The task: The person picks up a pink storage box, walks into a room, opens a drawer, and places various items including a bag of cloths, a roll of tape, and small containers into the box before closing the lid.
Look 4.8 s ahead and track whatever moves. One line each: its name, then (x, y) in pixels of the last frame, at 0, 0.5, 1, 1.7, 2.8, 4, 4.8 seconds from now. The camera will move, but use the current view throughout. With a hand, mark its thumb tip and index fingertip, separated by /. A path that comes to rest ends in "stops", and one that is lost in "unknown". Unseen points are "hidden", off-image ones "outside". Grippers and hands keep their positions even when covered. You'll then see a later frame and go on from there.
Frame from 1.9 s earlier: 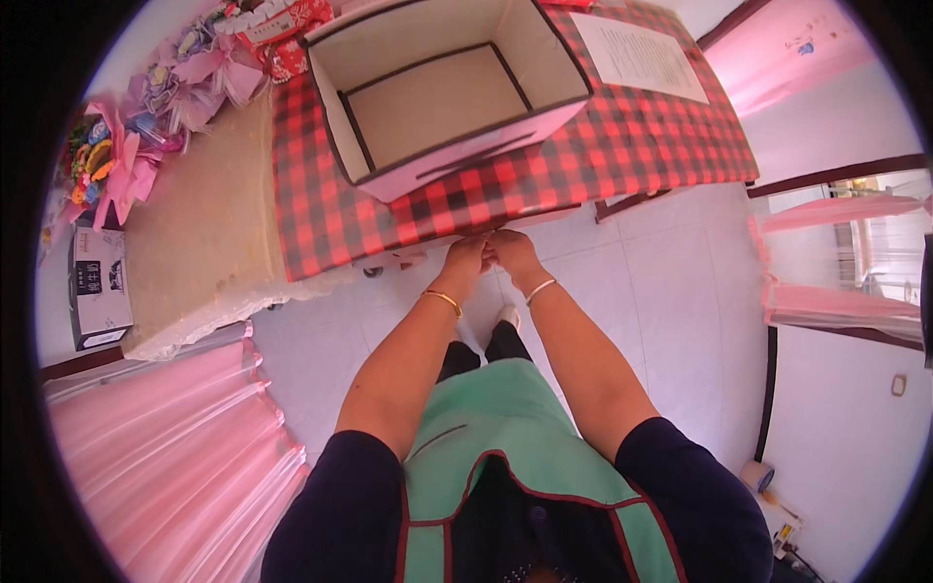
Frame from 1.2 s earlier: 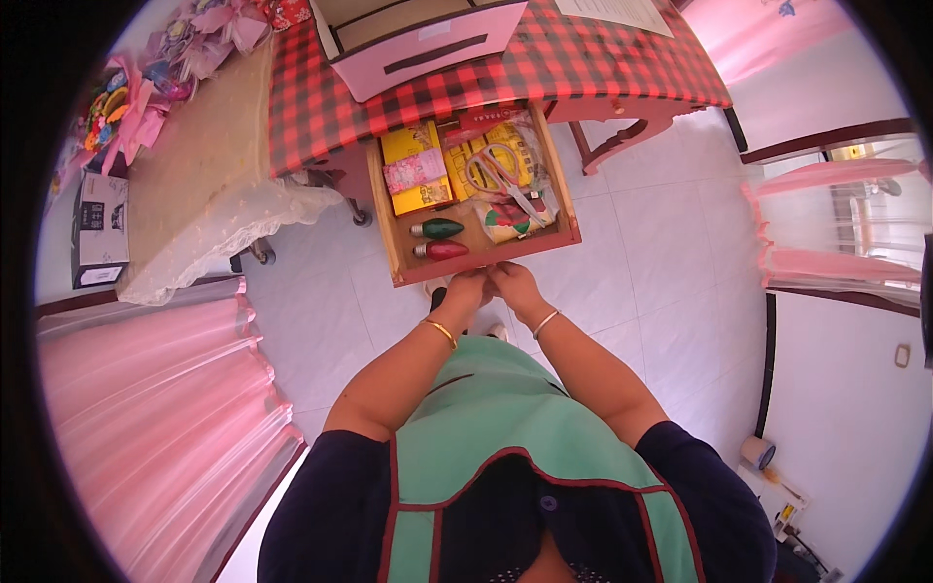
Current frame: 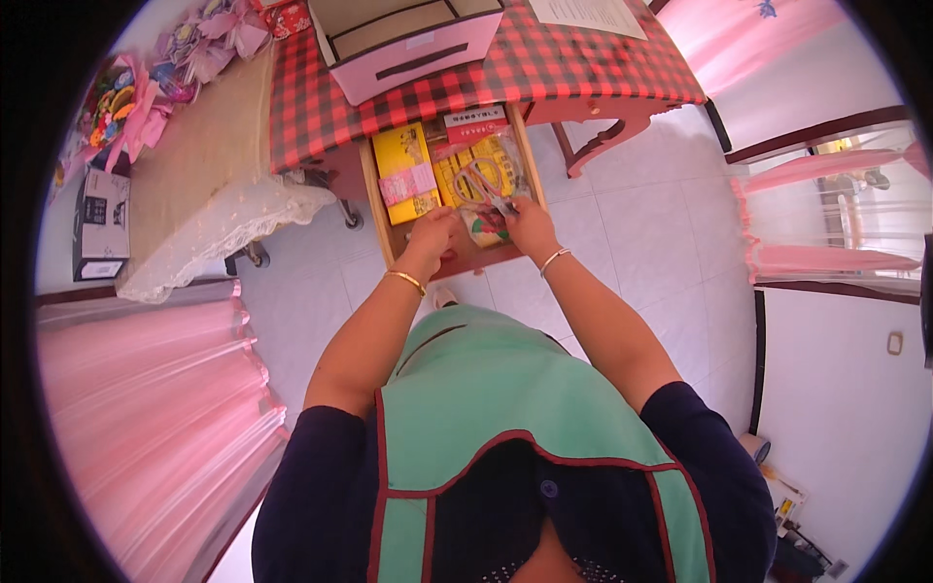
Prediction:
scissors with grey and red handles: (484, 187) (501, 172) (546, 76) stops
pink fabric storage box: (408, 44) (408, 44) (408, 44) (436, 78) (439, 81) (421, 56) (421, 56)
yellow packet with black print: (481, 172) (481, 172) (481, 172) (481, 172) (481, 172) (478, 185) (451, 192)
left hand: (455, 214)/(457, 208) (467, 182)/(474, 175) (320, 105)/(311, 105) (355, 102)/(355, 92) (345, 33)/(351, 26) (469, 211)/(456, 187) (462, 213)/(445, 187)
right hand: (506, 217)/(510, 204) (519, 196)/(514, 194) (540, 106)/(549, 88) (478, 92)/(478, 80) (475, 83)/(471, 75) (494, 194)/(516, 179) (486, 202)/(504, 191)

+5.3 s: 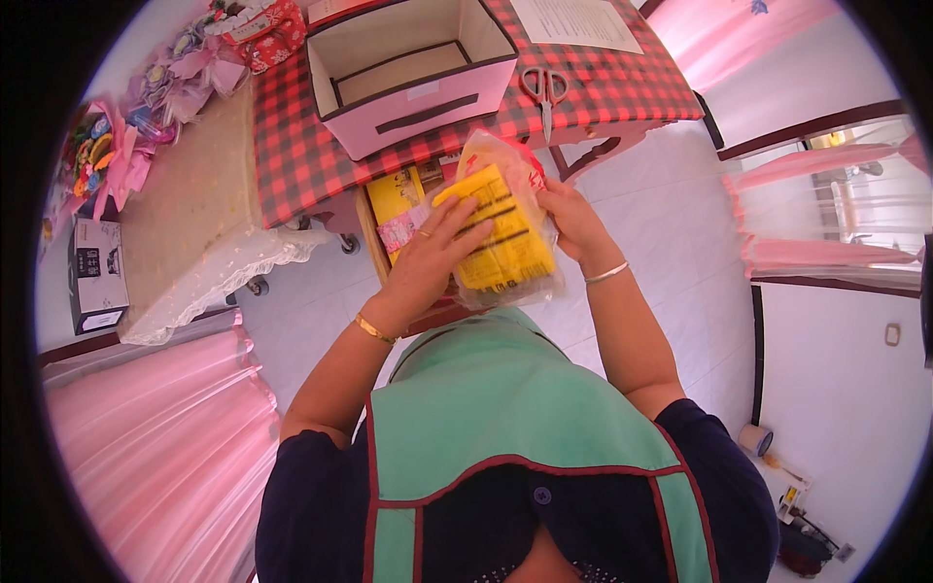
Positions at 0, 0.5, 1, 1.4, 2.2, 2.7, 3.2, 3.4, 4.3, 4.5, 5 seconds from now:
yellow packet with black print: (496, 230) (494, 303) hidden hidden hidden hidden (454, 200) stops
rose-printed glove packets: (513, 172) (482, 252) (496, 224) (513, 257) (414, 418) (354, 419) (316, 395) (304, 369) (402, 259) stops
left hand: (457, 255)/(479, 216) (467, 309)/(456, 267) (452, 290)/(446, 265) (483, 266)/(488, 255) (400, 422)/(409, 402) (373, 430)/(371, 421) (344, 409)/(341, 394) (328, 384)/(325, 371) (409, 269)/(412, 266) stops
right hand: (533, 187)/(518, 180) (509, 213)/(497, 211) (527, 192)/(517, 185) (546, 237)/(541, 212) (471, 409)/(464, 392) (394, 408)/(385, 399) (364, 387)/(357, 376) (352, 367)/(347, 355) (448, 239)/(446, 231) (458, 233)/(458, 222) (462, 219)/(466, 215)

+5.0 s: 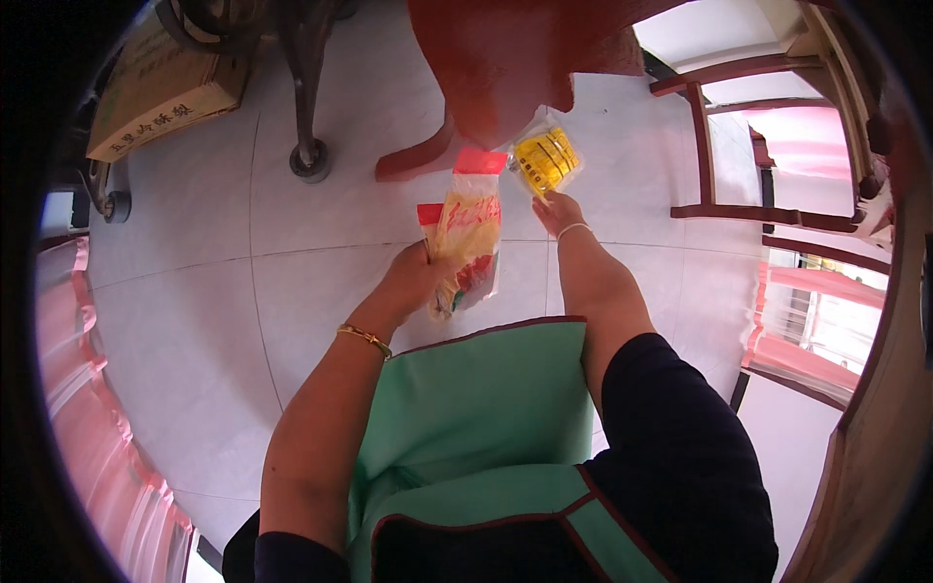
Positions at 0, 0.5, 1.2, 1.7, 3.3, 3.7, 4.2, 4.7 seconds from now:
yellow packet with black print: (545, 157) (517, 207) hidden hidden hidden hidden hidden hidden
rose-printed glove packets: (466, 233) (437, 257) hidden hidden hidden hidden hidden hidden
left hand: (457, 264)/(456, 256) (429, 283)/(426, 273) unknown
right hand: (543, 196)/(544, 192) (566, 217)/(555, 213) unknown

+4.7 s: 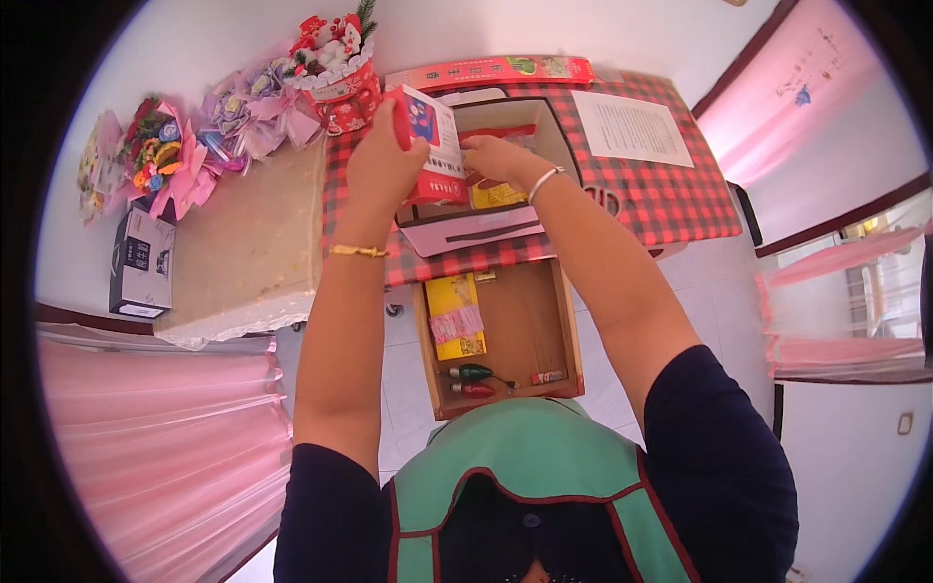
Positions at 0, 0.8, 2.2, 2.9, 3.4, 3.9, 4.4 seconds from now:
red and white carton: (432, 146) (449, 185) stops
slim yellow and black box: (485, 275) (485, 275) (482, 281) (495, 349) (486, 189) (415, 182) (415, 182)
left hand: (416, 140)/(382, 101) (432, 188)/(431, 170) (476, 296)/(473, 276) (497, 361)/(510, 346) (432, 330)/(436, 314) (444, 322)/(450, 306) (548, 304)/(553, 295)
right hand: (460, 162)/(455, 154) (465, 180)/(470, 178) (485, 279)/(491, 271) (521, 360)/(517, 348) (519, 220)/(519, 189) (478, 311)/(471, 299) (628, 289)/(621, 285)

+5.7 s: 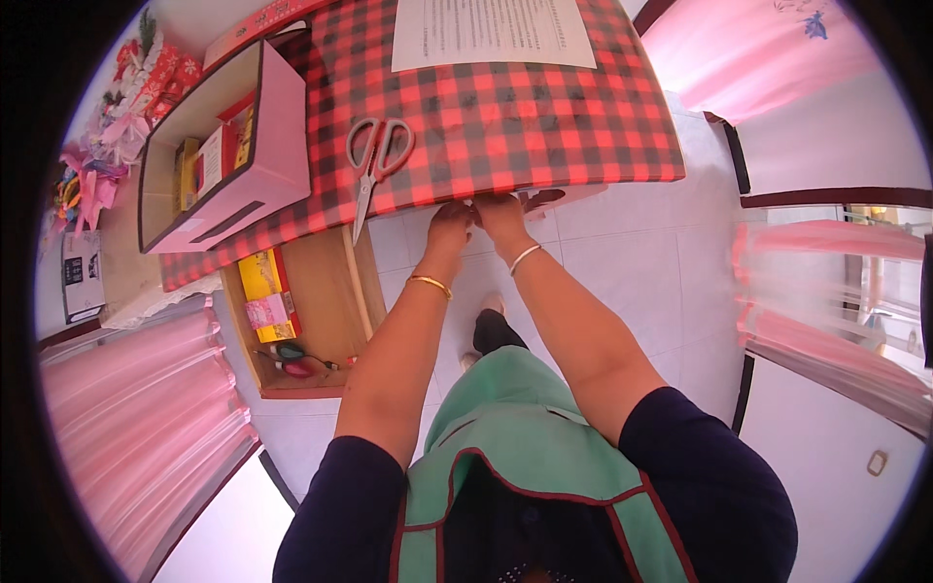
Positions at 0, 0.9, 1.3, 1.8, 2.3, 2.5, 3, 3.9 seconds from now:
wooden drawer with red front: (474, 201) (465, 234) hidden hidden hidden hidden hidden (484, 245)
left hand: (470, 208)/(474, 207) (438, 197)/(448, 196) (434, 184)/(448, 183) (437, 193)/(451, 191) (435, 188)/(443, 182) (426, 197)/(439, 197) (438, 204)/(449, 208) (469, 314)/(473, 305)
right hand: (475, 200)/(475, 201) (468, 207)/(464, 215) (461, 211)/(461, 198) (465, 210)/(464, 205) (466, 208)/(463, 218) (459, 219)/(455, 227) (463, 218)/(462, 226) (492, 320)/(483, 323)

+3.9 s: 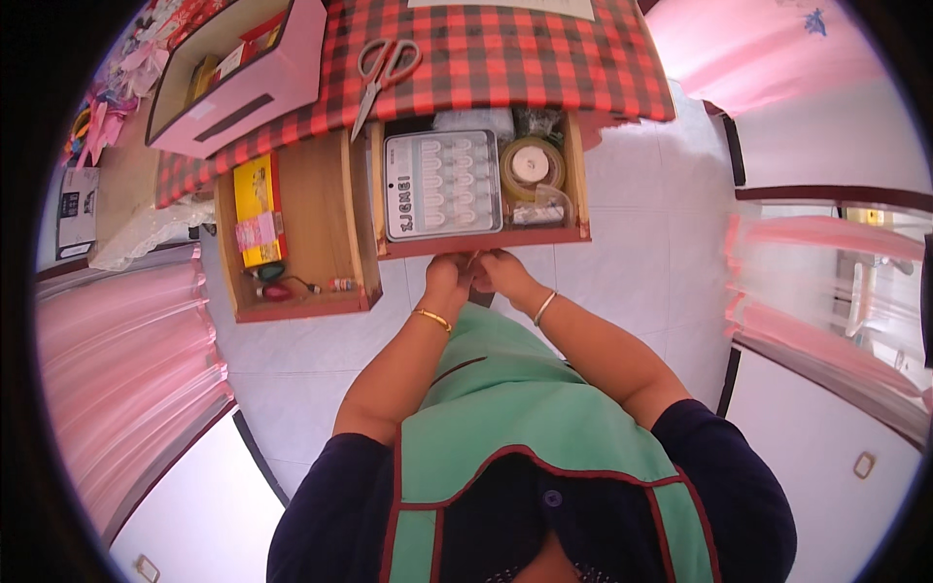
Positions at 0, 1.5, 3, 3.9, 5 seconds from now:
wooden drawer with red front: (478, 182) (473, 201) stops
flat grey blister pack: (442, 184) (575, 54) (575, 43) stops
stack of pale blue face masks: (474, 121) (474, 121) (472, 146) (192, 41) (218, 70)
left hand: (458, 251)/(463, 243) (404, 197)/(409, 183) (458, 142)/(443, 146) (183, 69)/(195, 53) (368, 109)/(383, 93)
right hand: (481, 256)/(471, 261) (620, 99)/(607, 97) (491, 142)/(489, 146) (212, 26)/(239, 14) (391, 90)/(381, 88)

